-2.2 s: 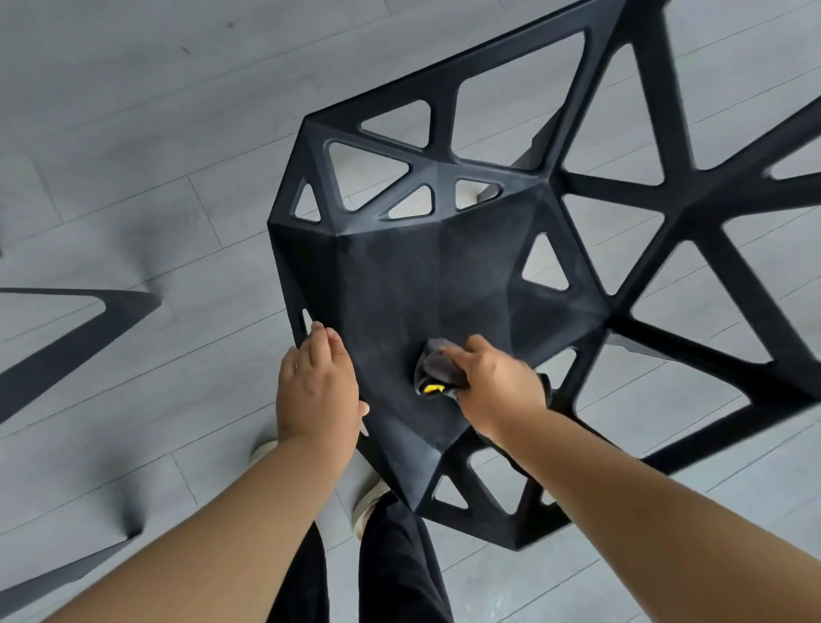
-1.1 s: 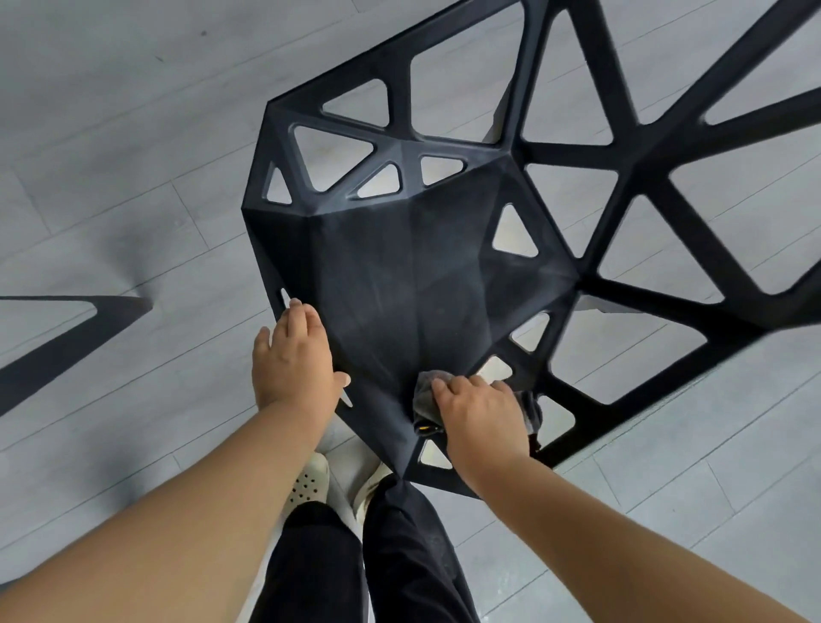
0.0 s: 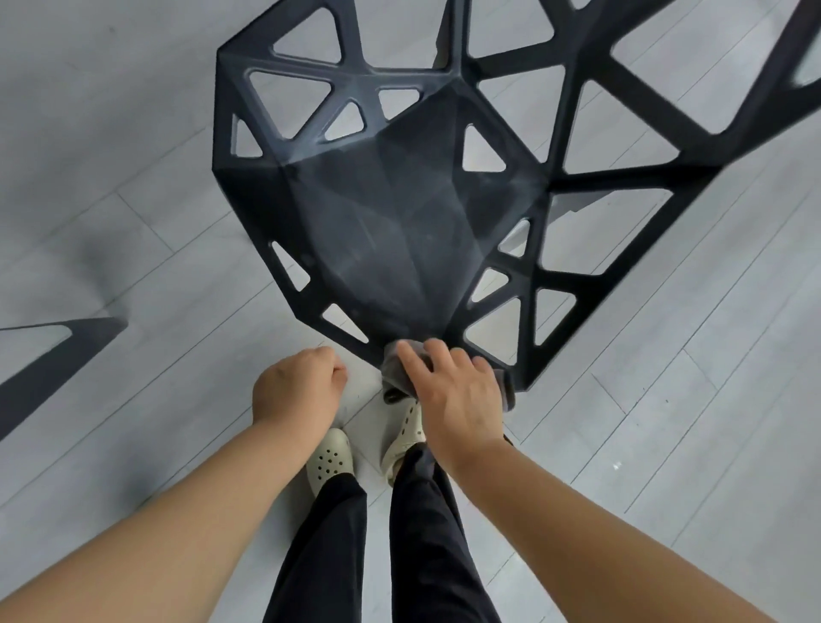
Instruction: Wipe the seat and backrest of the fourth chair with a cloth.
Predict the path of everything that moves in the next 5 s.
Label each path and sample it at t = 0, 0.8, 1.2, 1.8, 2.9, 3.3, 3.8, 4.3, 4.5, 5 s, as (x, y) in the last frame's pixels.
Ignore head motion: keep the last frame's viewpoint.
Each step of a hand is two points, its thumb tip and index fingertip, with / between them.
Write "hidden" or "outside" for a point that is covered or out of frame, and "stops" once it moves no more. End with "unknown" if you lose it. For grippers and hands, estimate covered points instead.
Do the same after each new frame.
grey and yellow cloth: (430, 367) (537, 350) (528, 309) (569, 190) (540, 219) (521, 304) (562, 313) (751, 173) (632, 283) (579, 327)
left hand: (335, 356)/(328, 374) (406, 351)/(417, 320) (433, 322)/(448, 274) (434, 319)/(450, 268) (436, 313)/(452, 263) (438, 320)/(454, 265) stops
right hand: (429, 407)/(407, 343) (520, 377)/(511, 327) (510, 307)/(504, 292) (563, 206)/(542, 198) (491, 272)/(474, 260) (499, 357)/(480, 343) (548, 374)/(535, 374) (707, 179)/(689, 164) (591, 306)/(577, 291) (566, 370)/(548, 322)

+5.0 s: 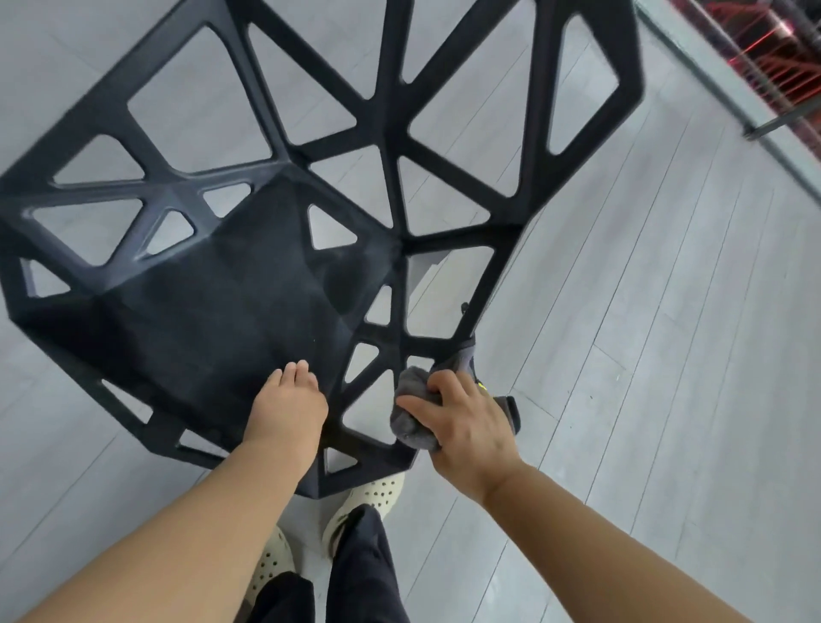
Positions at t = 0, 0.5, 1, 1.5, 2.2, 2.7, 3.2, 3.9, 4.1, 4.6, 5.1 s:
grey and yellow cloth: (434, 398) (513, 235) (491, 190) (474, 193) (389, 139) outside outside (572, 123) (536, 134) (542, 107) (516, 156)
left hand: (299, 415)/(315, 360) (310, 416)/(316, 356) (487, 200)/(397, 149) (451, 194)/(368, 135) (393, 112)/(350, 136) outside outside (582, 173)/(621, 98) (532, 183)/(556, 107) (550, 153)/(564, 93) (521, 203)/(538, 158)
right hand: (430, 444)/(402, 401) (504, 246)/(494, 211) (505, 173)/(511, 168) (538, 121)/(488, 156) outside outside outside outside outside outside outside

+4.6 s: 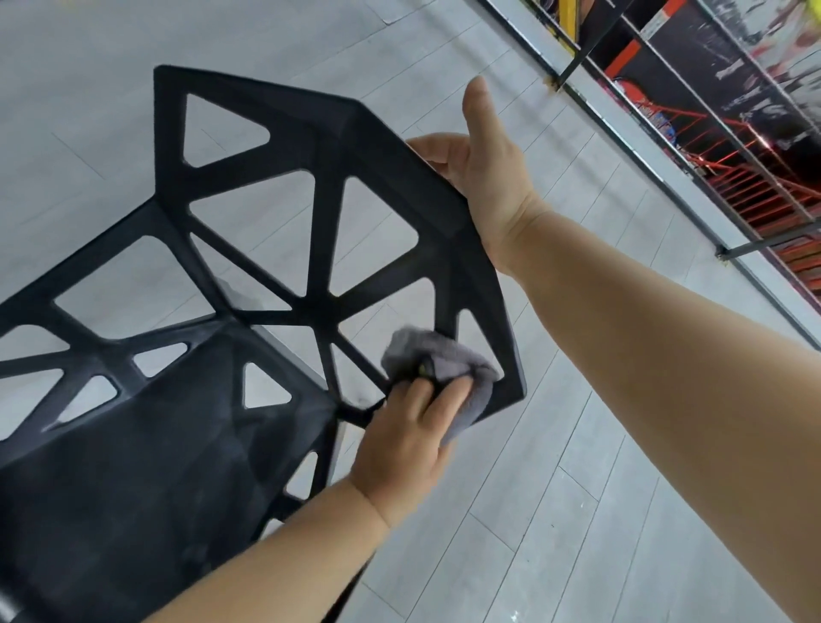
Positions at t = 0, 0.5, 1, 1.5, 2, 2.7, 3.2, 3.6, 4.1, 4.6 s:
grey and yellow cloth: (440, 369) (422, 394) (337, 409) (350, 347) (326, 394) (345, 392) (297, 401) (244, 305) (270, 323) (269, 348)
left hand: (446, 413)/(459, 364) (424, 440)/(439, 406) (346, 456)/(354, 413) (365, 386)/(364, 348) (329, 421)/(317, 386) (347, 422)/(361, 391) (280, 411)/(276, 365) (266, 327)/(256, 295) (276, 340)/(273, 313) (264, 408)/(287, 373)
right hand: (474, 88)/(385, 164) (477, 90)/(387, 164) (473, 91)/(394, 171) (478, 94)/(398, 169) (464, 99)/(399, 177) (451, 125)/(407, 177) (442, 114)/(409, 183) (421, 114)/(444, 195) (412, 116)/(453, 184) (417, 122)/(442, 187)

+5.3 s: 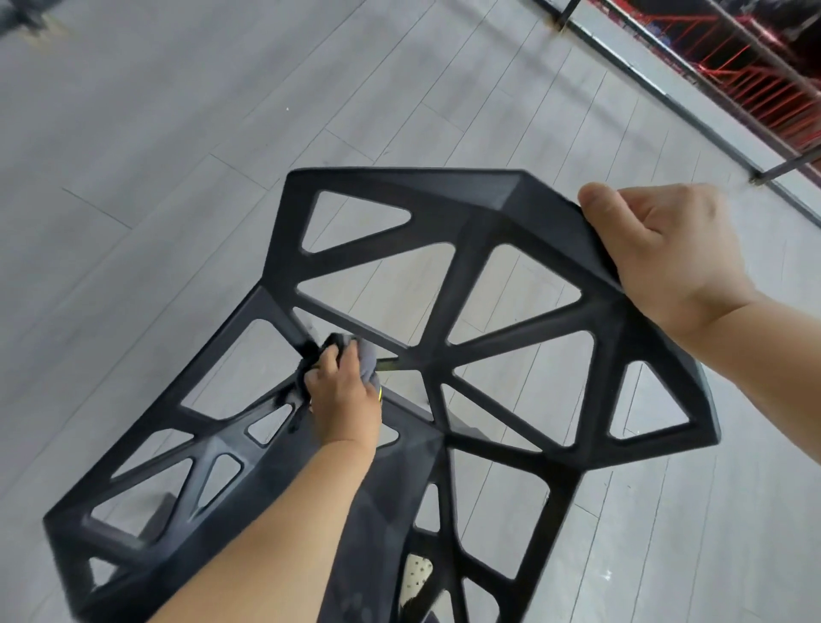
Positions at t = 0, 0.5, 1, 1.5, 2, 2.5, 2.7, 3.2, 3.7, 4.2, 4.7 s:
grey and yellow cloth: (346, 361) (348, 352) (313, 316) (347, 317) (382, 241) (415, 167) (544, 193) (643, 310) (492, 509) (265, 503) (218, 319)
left hand: (356, 375)/(348, 339) (316, 326)/(318, 329) (366, 354)/(347, 315) (339, 315)/(298, 306) (449, 247)/(434, 243) (484, 193)/(482, 190) (605, 246)/(613, 246) (694, 377)/(705, 383) (474, 482)/(503, 460) (204, 468)/(263, 451) outside/(63, 570)
right hand: (591, 185)/(653, 244) (591, 187)/(655, 248) (592, 196)/(657, 247) (596, 191)/(652, 253) (595, 193)/(631, 255) (658, 137)/(543, 169) (680, 143)/(546, 188) outside/(680, 105) (560, 287)/(515, 287) (205, 507)/(196, 535) (238, 371)/(203, 335)

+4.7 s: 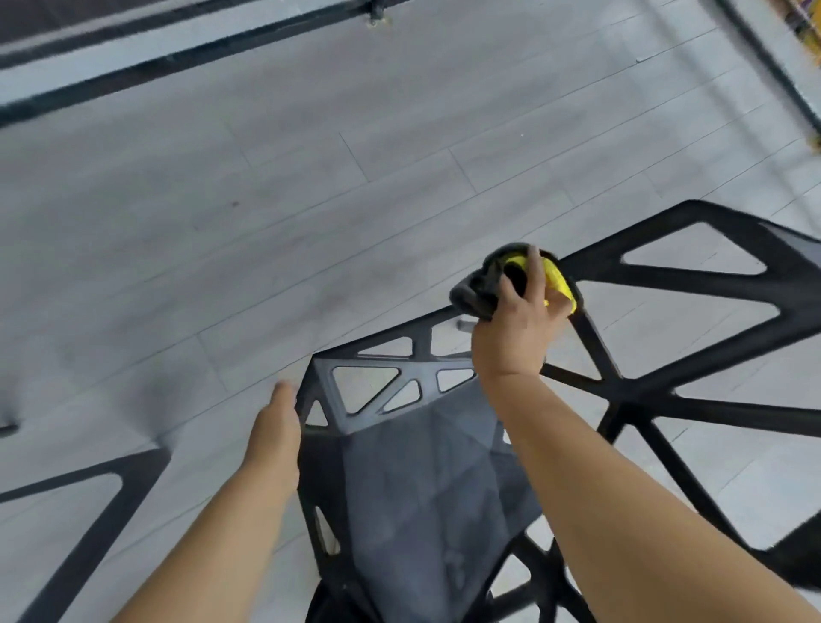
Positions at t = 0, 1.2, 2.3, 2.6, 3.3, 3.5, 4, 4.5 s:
grey and yellow cloth: (513, 283) (356, 434) (522, 395) (498, 384) (379, 463) (510, 404) (400, 466) (521, 405)
left hand: (299, 384)/(317, 400) (275, 368)/(294, 365) (375, 377)/(353, 324) (358, 382)/(354, 328) (381, 351)/(359, 326) (377, 393)/(355, 326) (363, 392)/(351, 328) (376, 420)/(367, 352)
right hand: (506, 327)/(493, 289) (370, 455)/(343, 441) (536, 423)/(531, 407) (491, 386)/(493, 376) (369, 503)/(361, 467) (503, 438)/(504, 404) (380, 502)/(368, 468) (506, 434)/(512, 405)

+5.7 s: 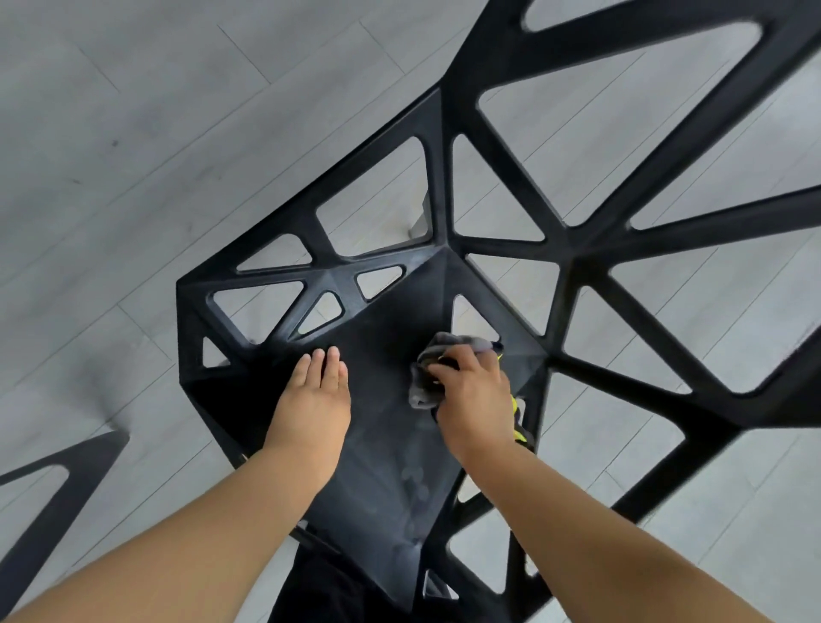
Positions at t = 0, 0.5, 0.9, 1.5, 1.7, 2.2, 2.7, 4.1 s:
grey and yellow cloth: (455, 374) (458, 270) (511, 331) (534, 387) (480, 424) (504, 381) (387, 425) (253, 419)
left hand: (323, 411)/(344, 349) (319, 412)/(342, 351) (322, 430)/(340, 353) (315, 426)/(338, 354) (317, 430)/(338, 355) (317, 459)/(318, 383) (297, 462)/(282, 390) (172, 522)/(127, 476)
right hand: (447, 411)/(433, 380) (451, 294)/(441, 268) (510, 357)/(513, 321) (523, 383)/(527, 366) (468, 440)/(467, 413) (511, 405)/(498, 369) (376, 447)/(363, 414) (231, 456)/(200, 427)

